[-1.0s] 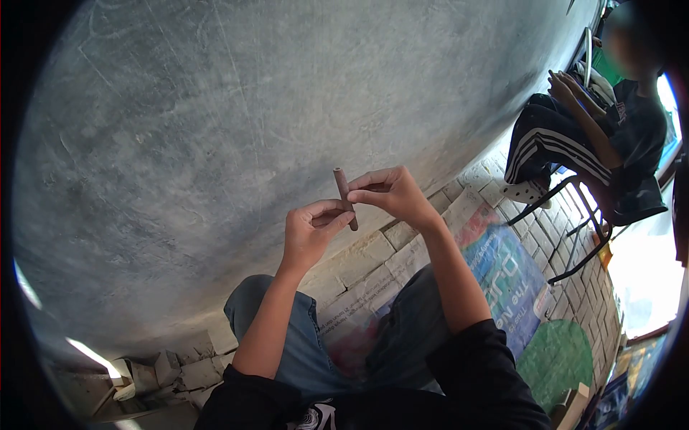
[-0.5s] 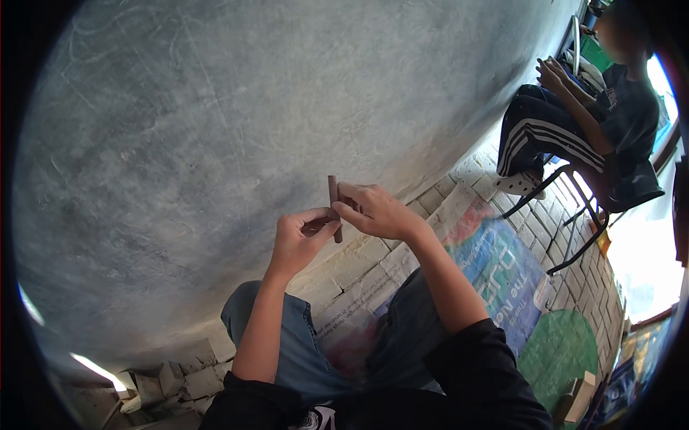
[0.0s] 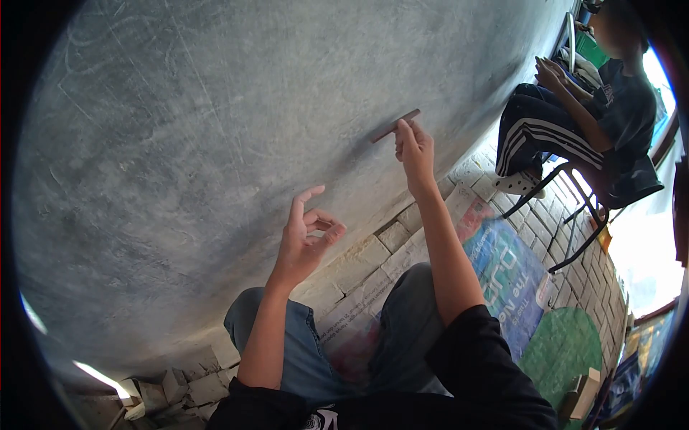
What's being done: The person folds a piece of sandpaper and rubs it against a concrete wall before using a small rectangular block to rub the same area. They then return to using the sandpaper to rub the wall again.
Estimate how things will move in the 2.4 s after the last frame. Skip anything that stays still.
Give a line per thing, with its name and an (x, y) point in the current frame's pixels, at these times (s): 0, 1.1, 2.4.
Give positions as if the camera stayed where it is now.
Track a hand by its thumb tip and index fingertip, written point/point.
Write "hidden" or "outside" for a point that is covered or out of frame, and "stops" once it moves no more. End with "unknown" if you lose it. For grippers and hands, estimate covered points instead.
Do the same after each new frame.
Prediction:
rolled brown sandpaper: (396, 126) (364, 147) (353, 155)
left hand: (344, 226)/(321, 190) (361, 255)/(357, 242) (357, 280)/(352, 264)
right hand: (400, 121)/(393, 133) (369, 142)/(365, 155) (366, 146)/(362, 159)

